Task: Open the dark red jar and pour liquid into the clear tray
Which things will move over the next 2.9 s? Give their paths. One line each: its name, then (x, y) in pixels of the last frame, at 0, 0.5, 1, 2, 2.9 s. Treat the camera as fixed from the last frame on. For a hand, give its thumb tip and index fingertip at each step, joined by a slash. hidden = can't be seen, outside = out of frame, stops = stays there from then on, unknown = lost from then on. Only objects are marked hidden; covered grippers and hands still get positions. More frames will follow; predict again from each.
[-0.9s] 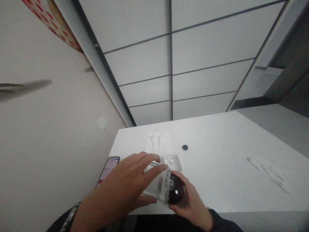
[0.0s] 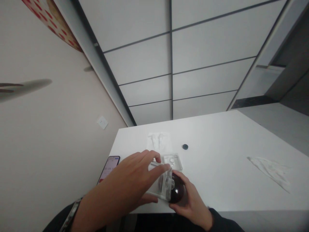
clear square plastic tray: (160, 182) (163, 182) (164, 182) (162, 181) (151, 182)
left hand: (151, 199)/(167, 170) (153, 201)/(168, 171) (151, 200)/(167, 173) (150, 196)/(168, 170) (146, 196)/(144, 167)

